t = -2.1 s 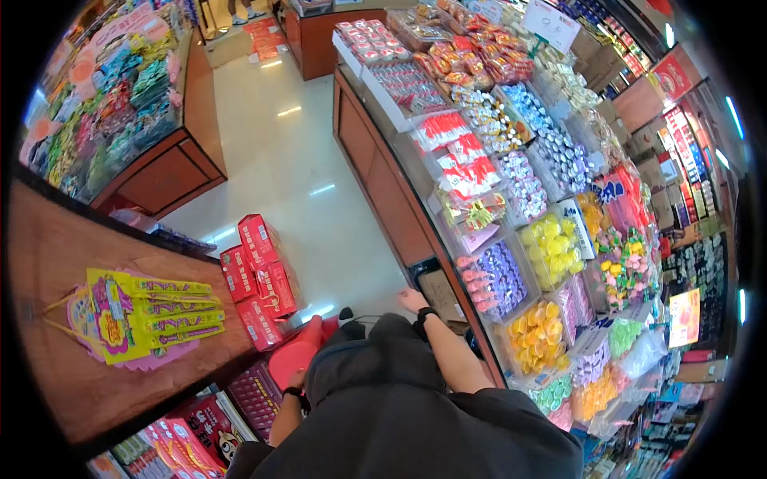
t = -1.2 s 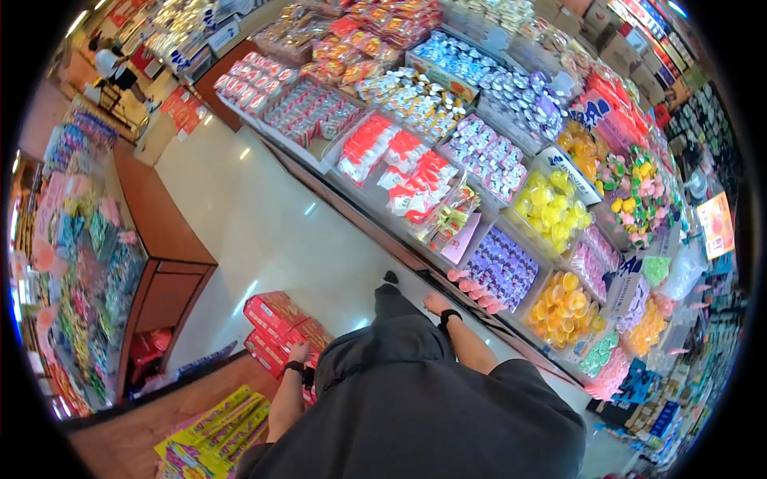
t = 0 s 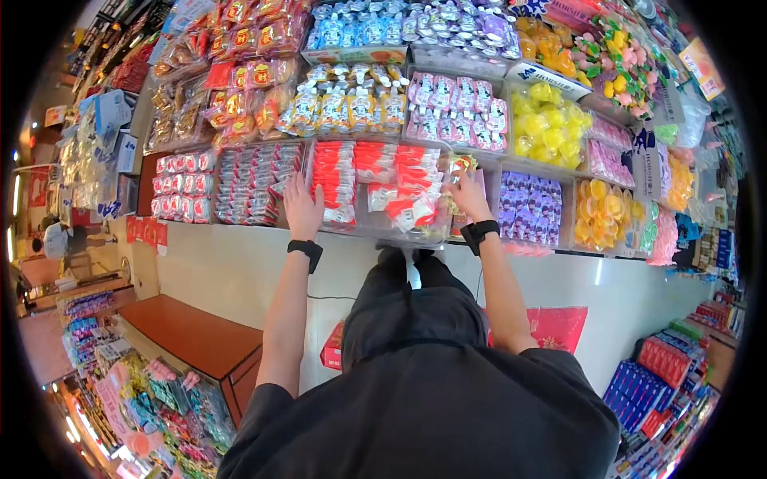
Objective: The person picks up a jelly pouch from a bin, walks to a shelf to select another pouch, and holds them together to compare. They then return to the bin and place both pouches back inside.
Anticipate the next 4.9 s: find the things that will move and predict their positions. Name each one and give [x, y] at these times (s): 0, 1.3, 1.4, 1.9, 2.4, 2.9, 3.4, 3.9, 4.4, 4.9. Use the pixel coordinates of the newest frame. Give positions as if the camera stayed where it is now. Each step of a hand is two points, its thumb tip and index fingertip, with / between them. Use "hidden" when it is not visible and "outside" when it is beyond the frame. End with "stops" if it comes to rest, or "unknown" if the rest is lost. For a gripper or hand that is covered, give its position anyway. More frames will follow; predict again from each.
right hand: [446, 184]/[453, 174] [446, 183]/[451, 178] [447, 185]/[451, 180] [440, 137]/[448, 132] [419, 132]/[439, 127] [420, 127]/[443, 118] [425, 123]/[442, 116] [425, 125]/[441, 117] [427, 125]/[440, 124] [426, 124]/[438, 127]

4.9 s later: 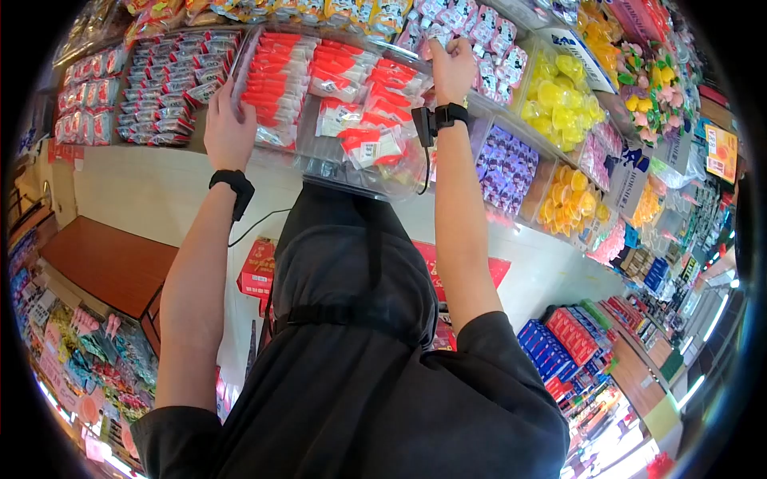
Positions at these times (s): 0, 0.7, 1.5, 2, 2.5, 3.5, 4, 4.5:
pink and white spouted jelly pouch: hidden hidden hidden [439, 40] [452, 37] [472, 32] [391, 112] [376, 122]
left hand: [244, 103]/[230, 79] [244, 102]/[231, 79] [246, 101]/[231, 79] [246, 102]/[232, 78] [247, 101]/[233, 78] [246, 104]/[230, 80] [294, 108]/[287, 88] [389, 144]/[386, 130]
right hand: [434, 44]/[448, 54] [433, 41]/[446, 55] [432, 39]/[444, 51] [437, 39]/[448, 50] [443, 38]/[461, 42] [459, 47]/[481, 48] [385, 148]/[404, 119] [453, 132]/[449, 124]

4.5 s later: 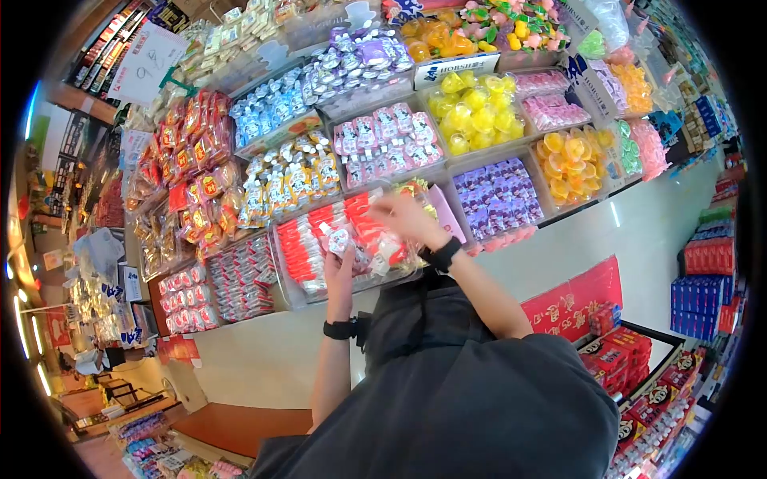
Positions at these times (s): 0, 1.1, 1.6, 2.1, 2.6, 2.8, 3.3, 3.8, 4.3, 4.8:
pink and white spouted jelly pouch: [338, 241] [342, 257] [350, 236] [363, 234] [370, 250] [375, 260] [357, 291] [371, 315] [374, 322] [475, 326]
pink and white spouted jelly pouch: [413, 154] [396, 157] [400, 159] [384, 219] [403, 247] [406, 259] [393, 292] [405, 326] [406, 335] [499, 332]
left hand: [350, 247]/[350, 241] [357, 261]/[344, 258] [367, 241]/[354, 231] [377, 242]/[367, 229] [384, 258]/[376, 247] [390, 272]/[381, 259] [373, 310]/[367, 285] [377, 334]/[381, 310] [375, 342]/[385, 318] [471, 351]/[476, 317]
right hand: [372, 216]/[375, 212] [394, 157]/[409, 148] [397, 178]/[406, 164] [384, 243]/[383, 219] [400, 268]/[396, 239] [397, 282]/[395, 254] [379, 314]/[388, 277] [383, 341]/[398, 305] [383, 344]/[399, 316] [468, 344]/[489, 309]

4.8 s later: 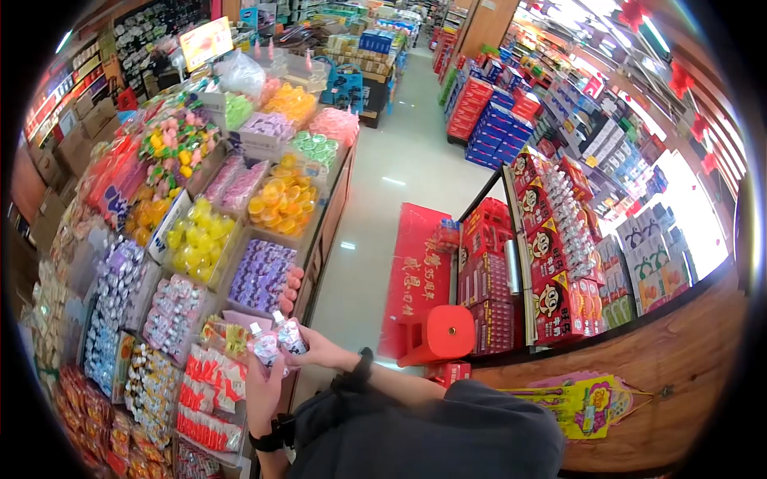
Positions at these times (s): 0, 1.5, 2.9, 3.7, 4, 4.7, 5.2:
pink and white spouted jelly pouch: [265, 346] [435, 219] [424, 168] [482, 163] [499, 178] [524, 183] [524, 170]
pink and white spouted jelly pouch: [289, 334] [449, 230] [438, 177] [493, 175] [510, 190] [529, 198] [532, 179]
left hand: [278, 359]/[264, 342] [439, 230]/[428, 222] [426, 168]/[422, 172] [486, 166]/[481, 166] [501, 180]/[497, 179] [524, 185]/[521, 187] [524, 170]/[522, 170]
right hand: [287, 360]/[277, 332] [439, 236]/[443, 226] [429, 179]/[435, 175] [488, 175]/[489, 172] [504, 189]/[508, 186] [523, 194]/[528, 195] [526, 175]/[530, 177]

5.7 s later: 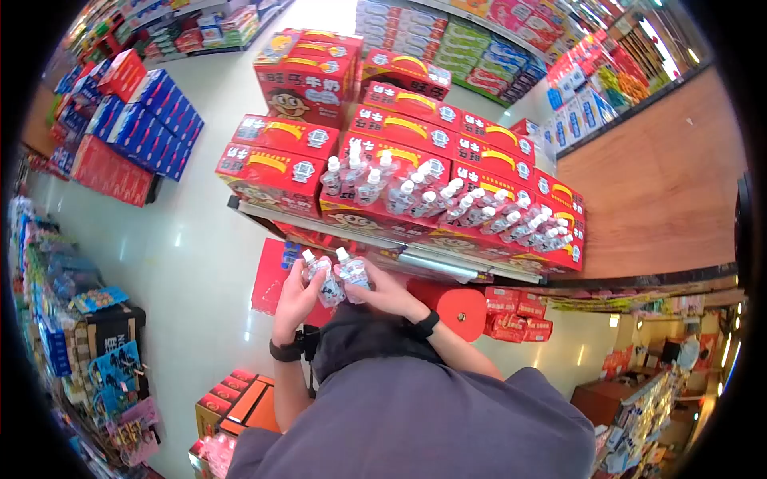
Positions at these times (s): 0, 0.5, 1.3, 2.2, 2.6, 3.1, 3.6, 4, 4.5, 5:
pink and white spouted jelly pouch: [316, 269] [327, 244] [302, 237] [285, 163] [299, 164] [299, 164] [299, 164] [297, 161] [298, 166] [302, 168]
pink and white spouted jelly pouch: [352, 272] [354, 247] [331, 252] [303, 171] [314, 165] [313, 163] stops
left hand: [324, 271]/[320, 268] [341, 251]/[330, 237] [317, 244]/[305, 229] [306, 169]/[279, 154] [321, 173]/[289, 152] [317, 183]/[300, 171] [312, 178]/[300, 181] [310, 177]/[297, 179] [315, 179]/[300, 183] [317, 182]/[302, 181]
right hand: [348, 288]/[346, 263] [351, 259]/[351, 236] [344, 260]/[340, 242] [372, 288]/[369, 279] [357, 284]/[355, 276] [368, 282]/[365, 274] [377, 283]/[375, 276] stops

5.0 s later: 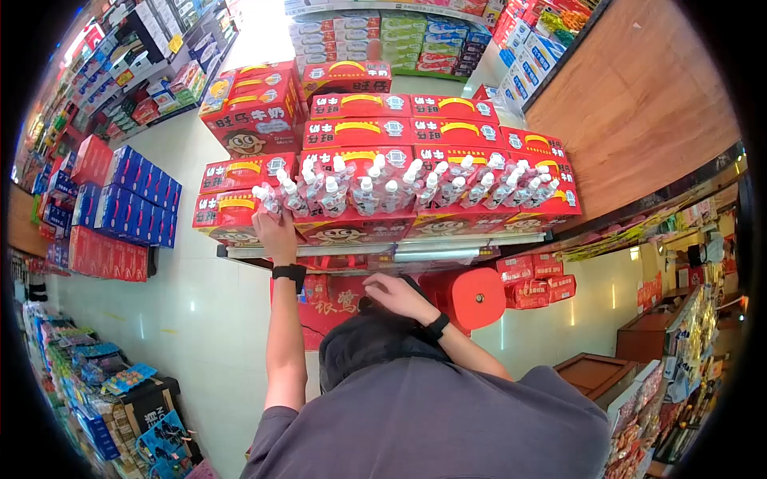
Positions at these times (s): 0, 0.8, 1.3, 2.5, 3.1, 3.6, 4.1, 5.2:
pink and white spouted jelly pouch: [543, 193] [543, 193] [543, 193] [543, 193] [543, 193] [543, 193] [543, 193] [574, 212]
left hand: [285, 208]/[271, 211] [284, 202]/[269, 213] [280, 198]/[264, 209] [279, 202]/[254, 198] [280, 204]/[256, 199] [282, 205]/[254, 201] [286, 255]/[273, 250] [532, 248]/[531, 232]
right hand: [369, 289]/[367, 284] [368, 290]/[366, 284] [373, 289]/[372, 285] [377, 298]/[375, 293] [379, 300]/[379, 296] [427, 268]/[426, 265] [533, 227]/[542, 219] [565, 223]/[572, 209]

